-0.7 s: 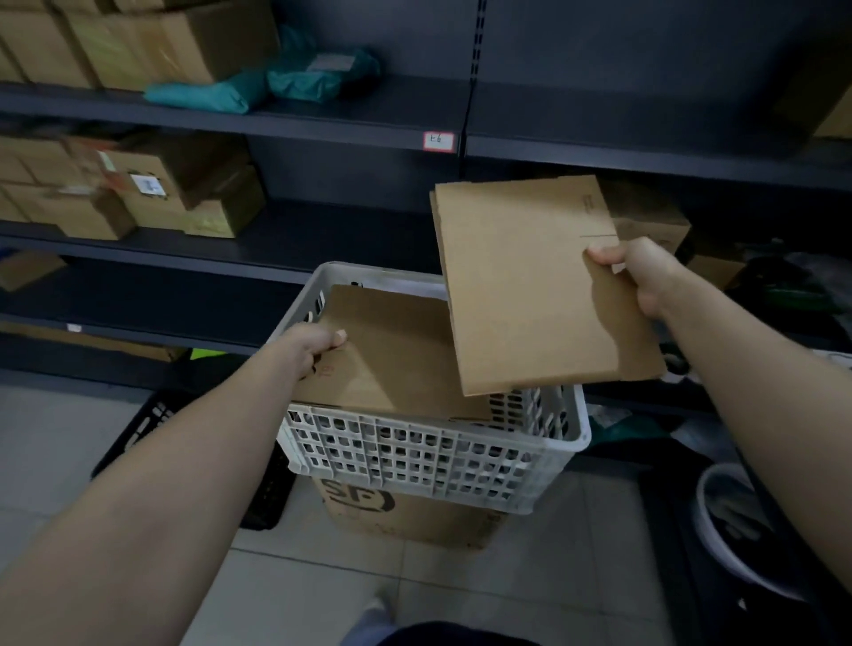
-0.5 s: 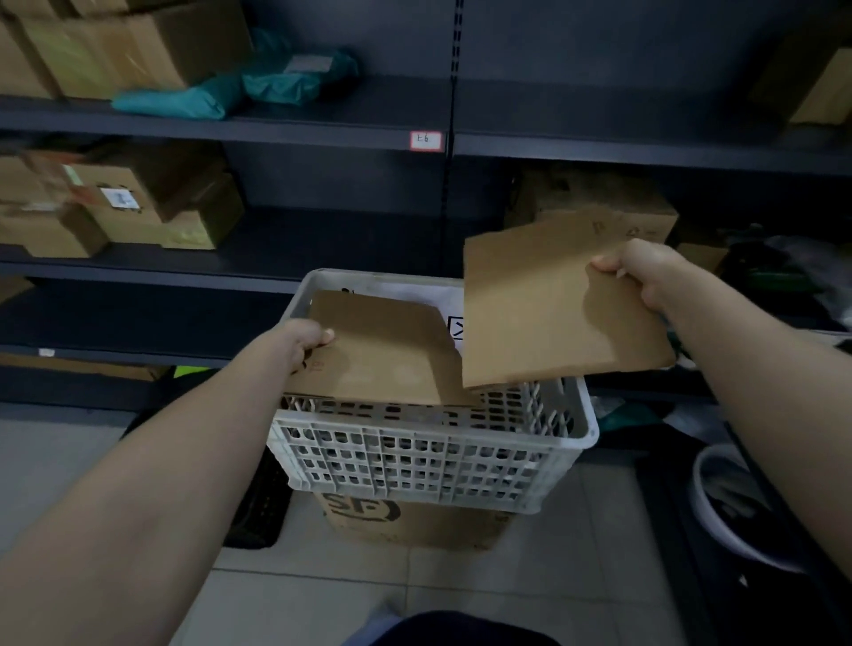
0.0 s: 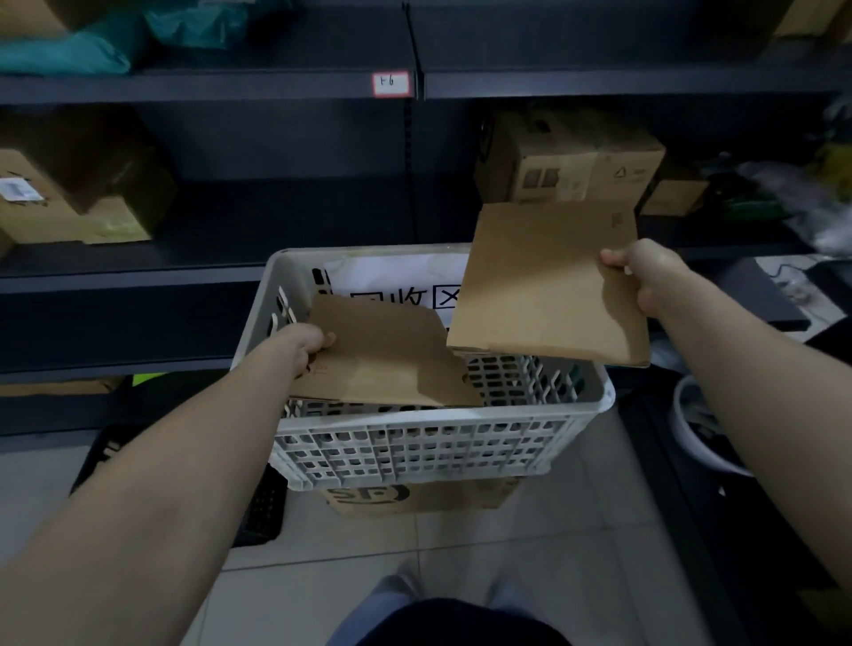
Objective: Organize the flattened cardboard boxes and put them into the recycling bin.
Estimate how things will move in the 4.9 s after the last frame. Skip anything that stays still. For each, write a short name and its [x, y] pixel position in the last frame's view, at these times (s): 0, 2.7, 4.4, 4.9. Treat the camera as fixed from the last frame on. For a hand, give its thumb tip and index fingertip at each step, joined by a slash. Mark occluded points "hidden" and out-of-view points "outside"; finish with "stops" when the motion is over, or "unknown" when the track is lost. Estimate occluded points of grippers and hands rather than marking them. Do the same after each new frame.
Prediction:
large flattened cardboard box: [383, 353] [372, 382] [376, 353] [376, 353]
large flattened cardboard box: [550, 282] [467, 290] [494, 333] [490, 331]
left hand: [335, 336]/[325, 342] [377, 332]/[370, 339] [438, 387]/[423, 376] unknown
right hand: [595, 254]/[609, 257] [528, 278]/[530, 281] [505, 309]/[508, 311] [490, 308]/[490, 312]

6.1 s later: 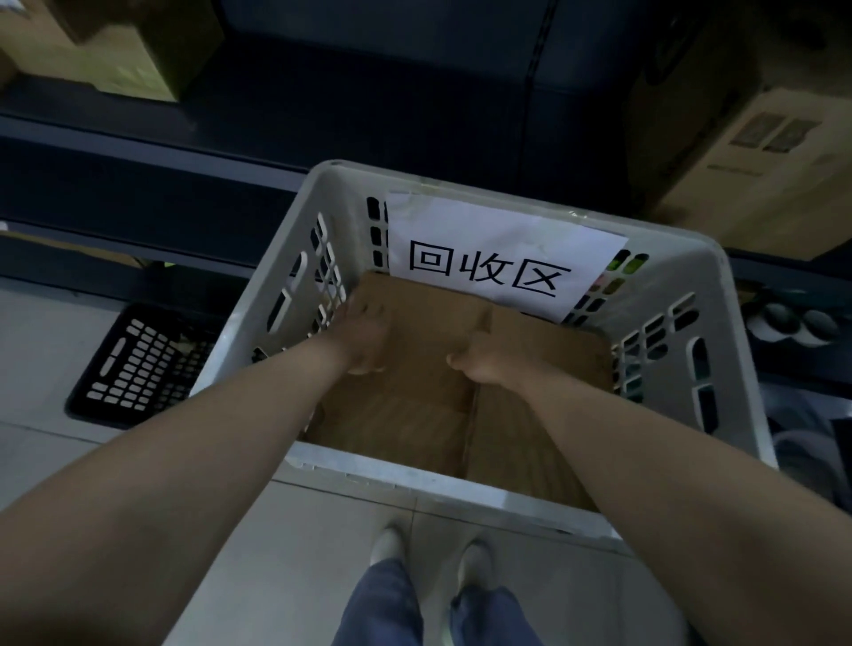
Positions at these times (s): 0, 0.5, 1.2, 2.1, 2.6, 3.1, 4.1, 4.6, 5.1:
left hand: [384, 363]/[387, 306] [380, 389]/[401, 322] [366, 387]/[395, 323] [374, 375]/[422, 332] [374, 378]/[415, 329] [424, 337]/[454, 283] outside unknown
right hand: [448, 352]/[462, 350] [418, 345]/[432, 360] [422, 321]/[441, 326] [465, 318]/[461, 319] [440, 339]/[439, 350] [497, 301]/[497, 289] outside unknown

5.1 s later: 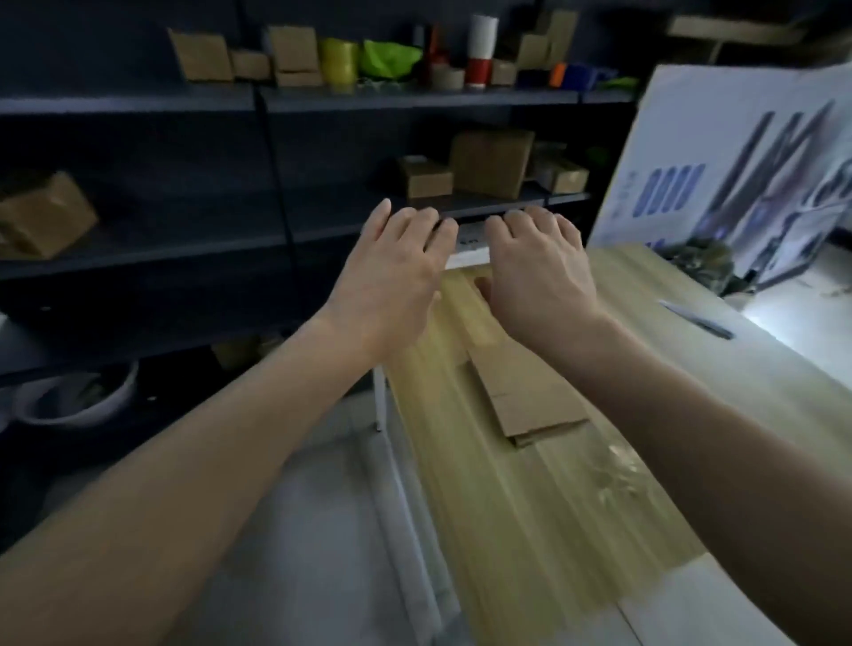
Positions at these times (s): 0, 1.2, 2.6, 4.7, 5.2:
small flattened cardboard box: [526, 386] [522, 386] [455, 364] hidden hidden
small flattened cardboard box with slits: [543, 434] [543, 434] [530, 346] hidden hidden
left hand: [435, 281]/[452, 206] [515, 402]/[479, 378] [428, 381]/[418, 370] unknown
right hand: [489, 269]/[493, 231] [540, 381]/[554, 363] [529, 338]/[522, 340] unknown

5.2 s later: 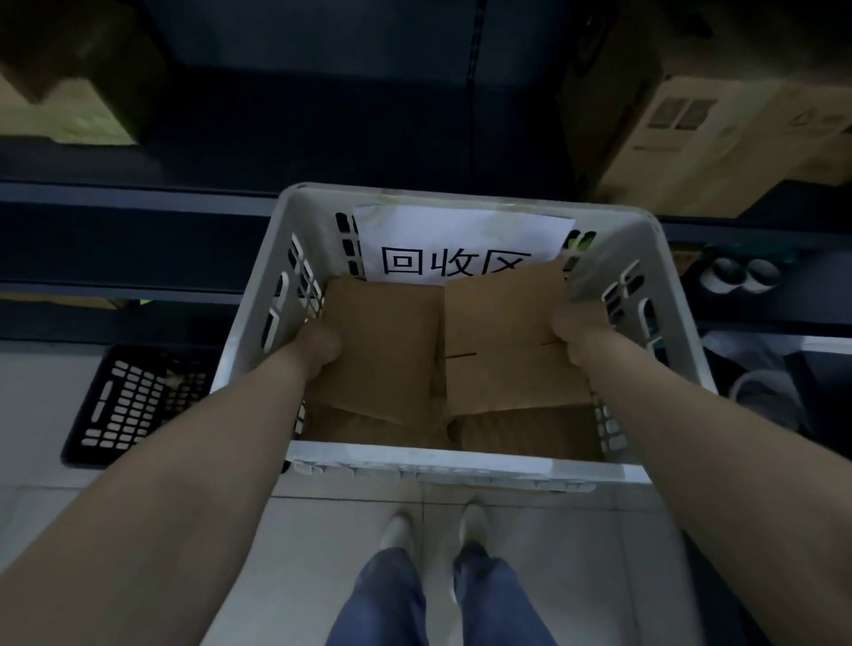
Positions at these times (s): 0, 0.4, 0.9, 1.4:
small flattened cardboard box: hidden hidden [340, 370] [442, 394]
small flattened cardboard box with slits: hidden hidden [407, 352] [380, 360]

